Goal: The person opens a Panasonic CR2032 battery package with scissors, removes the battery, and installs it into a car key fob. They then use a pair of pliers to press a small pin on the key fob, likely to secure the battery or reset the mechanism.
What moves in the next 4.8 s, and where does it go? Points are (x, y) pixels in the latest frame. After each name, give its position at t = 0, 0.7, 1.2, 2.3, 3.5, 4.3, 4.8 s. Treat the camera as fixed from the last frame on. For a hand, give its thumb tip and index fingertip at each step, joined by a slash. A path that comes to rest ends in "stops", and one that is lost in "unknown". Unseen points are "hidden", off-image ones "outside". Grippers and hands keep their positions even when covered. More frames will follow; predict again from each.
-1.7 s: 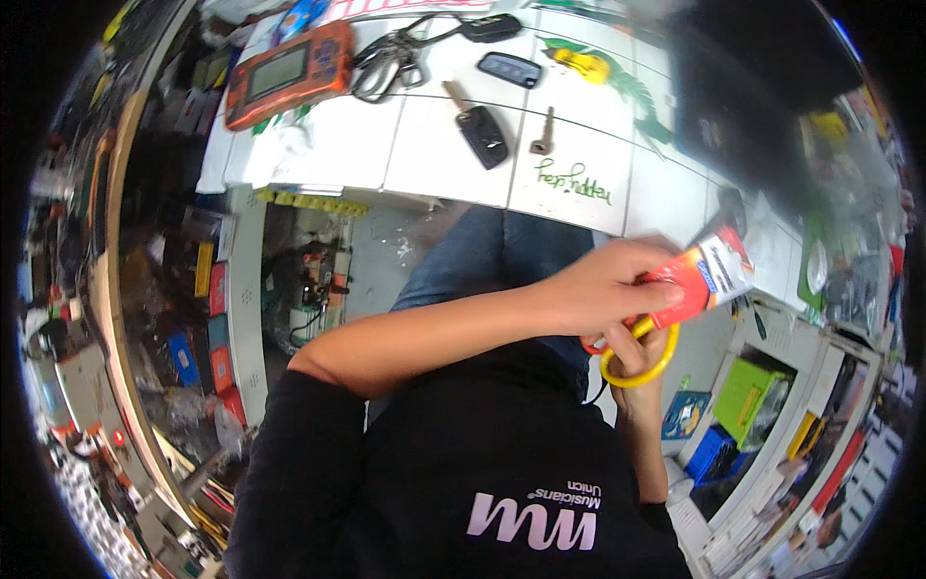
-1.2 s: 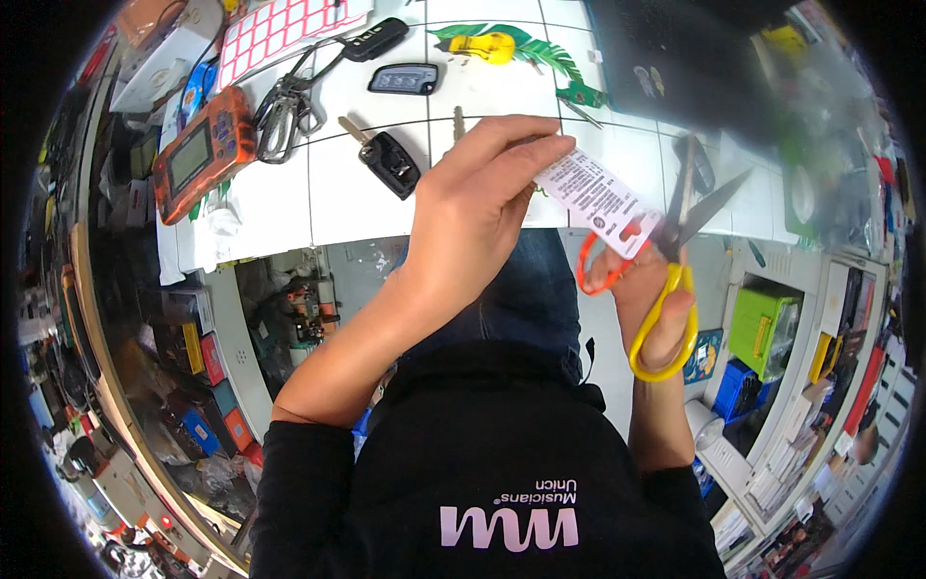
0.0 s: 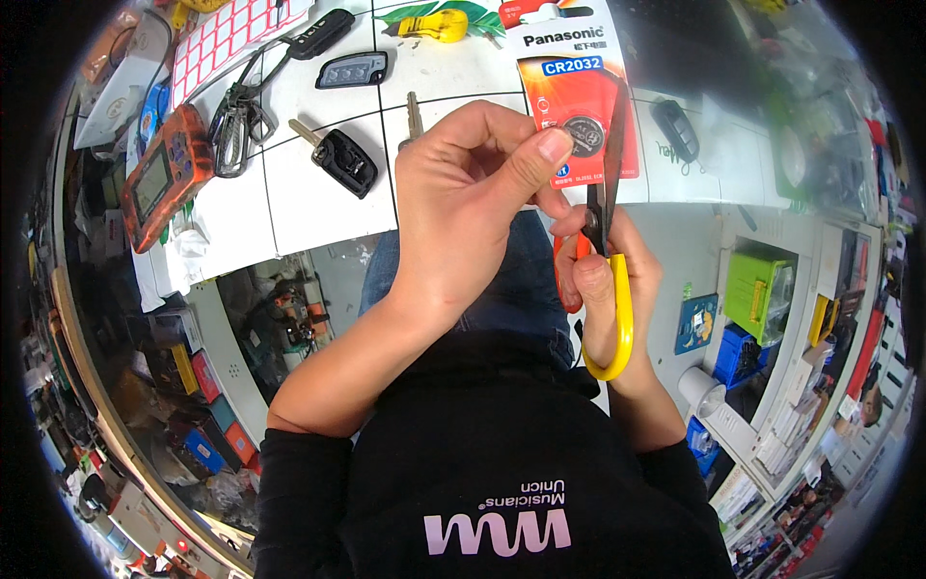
yellow and orange scissors: (599, 243) (629, 259) (632, 251) (643, 257) (655, 265) (749, 96) (745, 91)
red Panasonic battery package: (576, 94) (624, 131) (657, 123) (685, 186) (685, 220) (586, 86) (653, 139)
silver coin battery: (582, 138) (606, 170) (615, 154) (626, 197) (638, 192) (487, 92) (606, 134)
left hand: (563, 138)/(549, 153) (602, 176)/(594, 188) (629, 156)/(627, 172) (636, 197)/(620, 222) (634, 194)/(633, 198) (453, 84)/(474, 123) (595, 119)/(604, 146)
right hand: (555, 261)/(562, 232) (570, 295)/(596, 254) (592, 281)/(598, 251) (596, 298)/(608, 247) (618, 290)/(619, 269) (740, 83)/(756, 75) (652, 159)/(633, 142)

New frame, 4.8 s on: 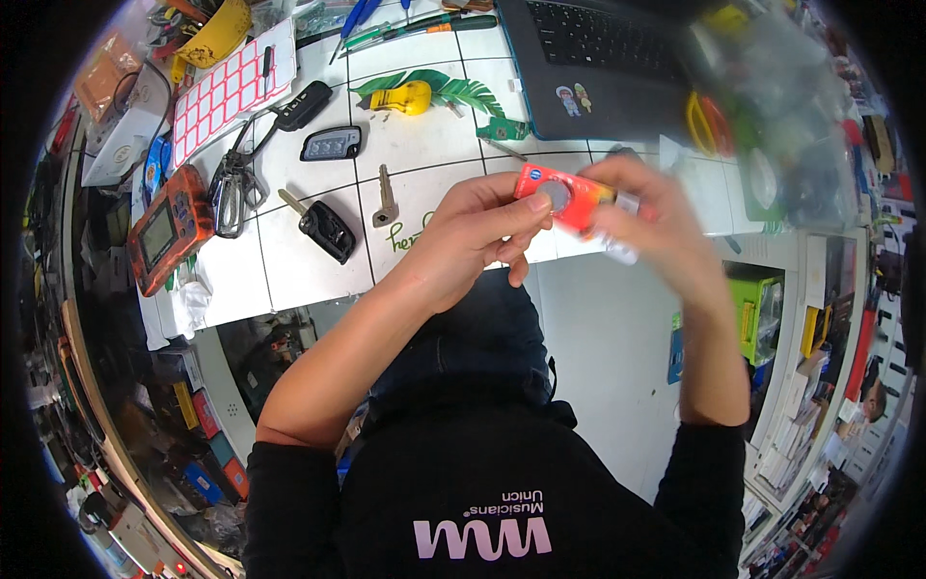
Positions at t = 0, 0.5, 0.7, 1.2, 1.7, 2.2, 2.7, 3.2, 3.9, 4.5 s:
red Panasonic battery package: (579, 206) (570, 241) (552, 249) (583, 271) (558, 253) (544, 252) (571, 270) (663, 227) (664, 138) (664, 138)
silver coin battery: (553, 195) (543, 204) hidden hidden hidden (542, 214) (457, 227) (370, 246) (385, 279) (375, 207)
left hand: (539, 185)/(552, 207) (527, 230)/(535, 196) (524, 228)/(534, 193) (545, 248)/(562, 226) (540, 242)/(547, 218) (539, 195)/(534, 199) (555, 230)/(552, 214) (344, 236)/(360, 236) (372, 276)/(369, 286) (380, 266)/(312, 200)
right hand: (595, 215)/(582, 198) (565, 223)/(549, 209) (574, 222)/(538, 212) (621, 223)/(567, 221) (557, 241)/(548, 228) (542, 237)/(546, 240) (567, 231)/(561, 236) (668, 214)/(666, 194) (431, 303)/(421, 264) (380, 206)/(379, 192)

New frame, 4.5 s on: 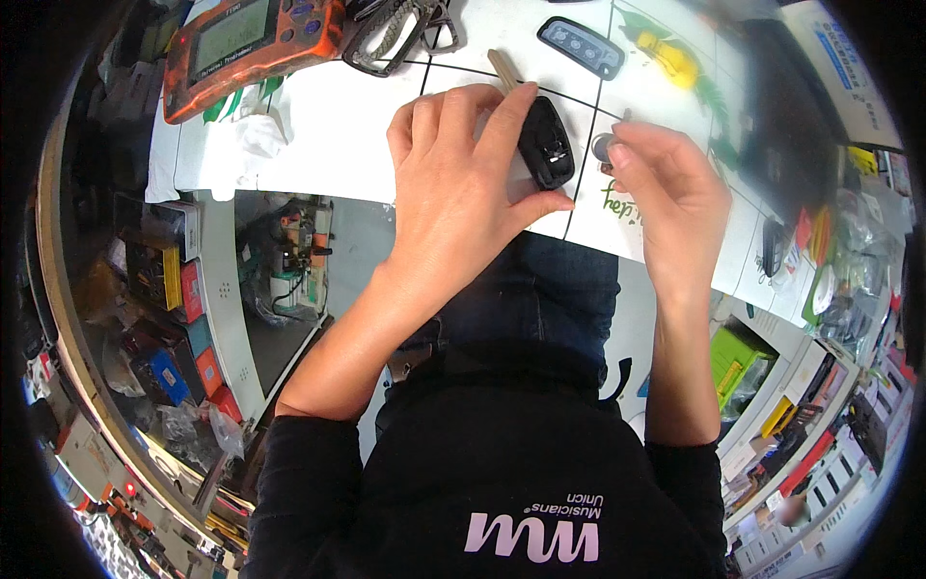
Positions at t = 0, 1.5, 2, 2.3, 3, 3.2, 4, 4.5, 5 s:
silver coin battery: (605, 148) (569, 150) (572, 162) (571, 158) (566, 162) (610, 188) (655, 193) hidden hidden
black key fob body with blade: (544, 142) (551, 161) (553, 163) (554, 163) (579, 158) (632, 186) (674, 187) stops
black key fob cover with gray button pad: (580, 48) (580, 48) (580, 48) (580, 48) (580, 48) (580, 48) (511, 126) (523, 132) (524, 146)
small green circuit board: (725, 152) (725, 152) (725, 152) (725, 152) (725, 152) (725, 152) (720, 148) (659, 163) (578, 166)
left hand: (556, 207)/(527, 89) (521, 205)/(522, 98) (521, 201)/(529, 105) (522, 200)/(531, 105) (565, 218)/(543, 99) (603, 236)/(611, 123) (469, 134)/(527, 100) (498, 157)/(527, 70) (506, 203)/(508, 79)
right hand: (615, 151)/(618, 135) (574, 145)/(570, 134) (576, 159)/(578, 148) (567, 164)/(576, 140) (645, 198)/(614, 169) (650, 199)/(610, 173) (728, 168)/(735, 144) (673, 189)/(680, 164) (592, 174)/(595, 144)

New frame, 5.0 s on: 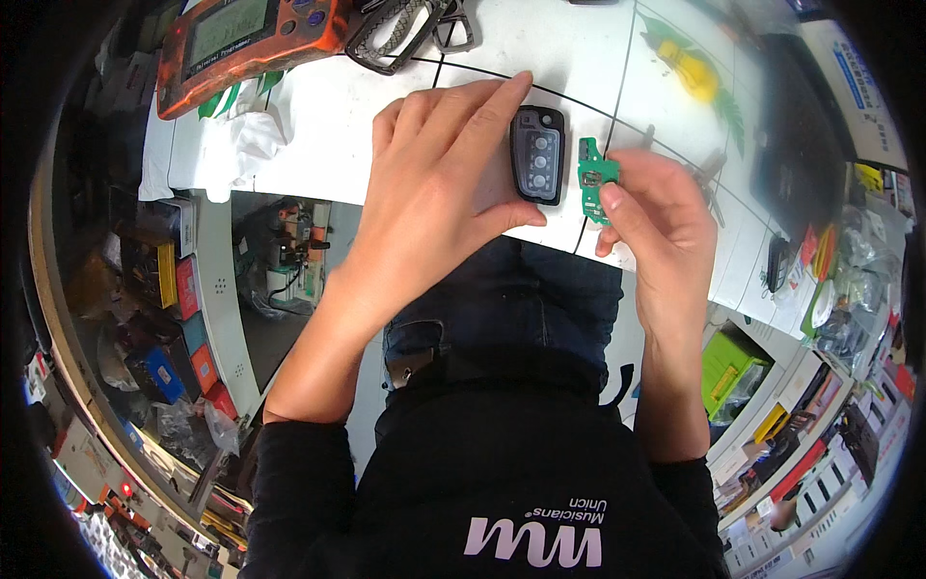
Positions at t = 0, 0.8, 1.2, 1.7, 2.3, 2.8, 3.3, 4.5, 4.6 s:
black key fob body with blade: (703, 191) (703, 191) (703, 191) (703, 191) (703, 191) (703, 191) (703, 191) (678, 196) (677, 196)
black key fob cover with gray button pad: (538, 155) (541, 158) (541, 159) (543, 160) (545, 164) (542, 162) (545, 164) (573, 175) (578, 177)
small green circuit board: (595, 179) (578, 160) (586, 166) (574, 173) (579, 170) (544, 171) (539, 165) (585, 180) (592, 182)
left hand: (516, 211)/(525, 83) (523, 220)/(509, 62) (521, 213)/(506, 59) (516, 212)/(510, 62) (525, 220)/(516, 68) (525, 216)/(517, 65) (525, 217)/(518, 68) (537, 217)/(564, 88) (545, 218)/(571, 86)
right hand: (608, 188)/(612, 156) (598, 179)/(610, 140) (603, 187)/(615, 148) (568, 197)/(586, 156) (601, 188)/(611, 148) (570, 183)/(572, 148) (566, 192)/(578, 149) (648, 207)/(706, 181) (649, 207)/(706, 182)

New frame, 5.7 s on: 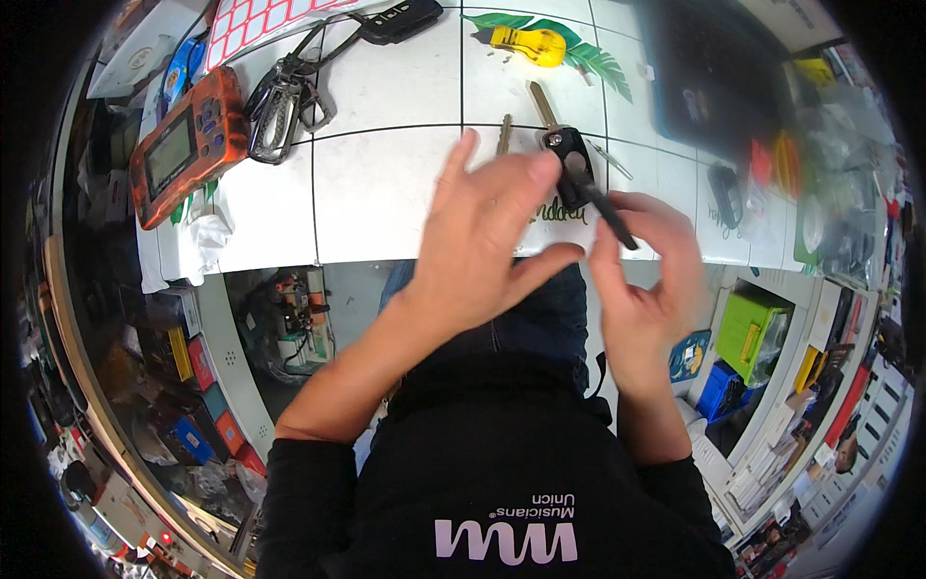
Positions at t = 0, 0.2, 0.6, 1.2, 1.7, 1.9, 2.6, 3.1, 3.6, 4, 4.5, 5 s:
black key fob body with blade: (570, 164) (570, 164) (579, 163) (607, 158) (618, 152) (622, 153) (629, 135) (641, 141) (640, 151) (629, 153) (637, 176) (641, 144)
black key fob cover with gray button pad: (611, 217) (661, 205) (637, 195) (626, 168) (635, 161) (638, 160) (632, 142) (642, 149) (641, 159) (625, 166) (613, 198) (617, 156)
left hand: (562, 228)/(565, 139) (519, 161)/(565, 112) (540, 157)/(569, 124) (577, 173)/(602, 124) (586, 177)/(606, 123) (587, 173)/(610, 124) (617, 148)/(613, 111) (624, 138)/(613, 109) (631, 155)/(614, 111) (622, 163)/(616, 127) (592, 205)/(597, 120) (665, 153)/(639, 95)
right hand: (596, 227)/(622, 212) (654, 226)/(679, 215) (639, 219)/(653, 201) (647, 183)/(649, 149) (655, 179)/(661, 145) (656, 177)/(663, 139) (649, 164)/(665, 137) (652, 173)/(680, 144) (652, 175)/(673, 141) (633, 200)/(664, 152) (632, 233)/(663, 182) (645, 210)/(635, 166)

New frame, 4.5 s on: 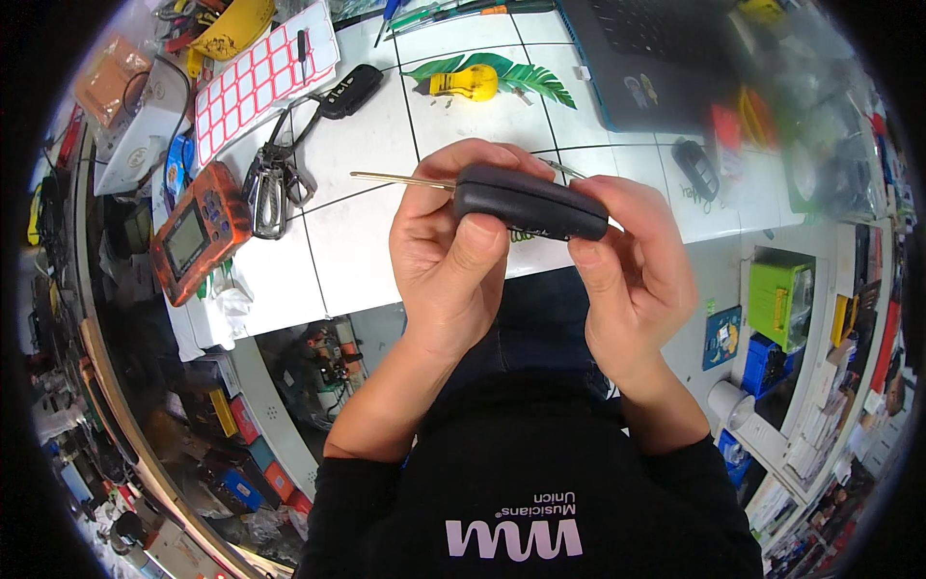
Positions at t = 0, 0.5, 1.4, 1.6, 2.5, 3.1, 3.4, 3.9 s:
black key fob body with blade: (530, 194) (538, 162) (641, 215) (647, 222) (581, 252) (598, 276) (600, 231) (637, 230)
black key fob cover with gray button pad: (530, 216) (535, 175) (641, 235) (647, 242) (580, 272) (597, 293) (602, 246) (638, 246)
left hand: (486, 233)/(500, 151) (562, 160)/(541, 111) (632, 262)/(618, 184) (641, 266)/(624, 192) (621, 291)/(608, 223) (643, 313)/(612, 248) (633, 284)/(628, 203) (612, 277)/(612, 193)
right hand: (565, 240)/(585, 183) (579, 214)/(566, 174) (711, 251)/(663, 165) (719, 257)/(673, 172) (552, 372)/(554, 153) (538, 308)/(561, 201) (619, 310)/(609, 128) (708, 261)/(671, 175)

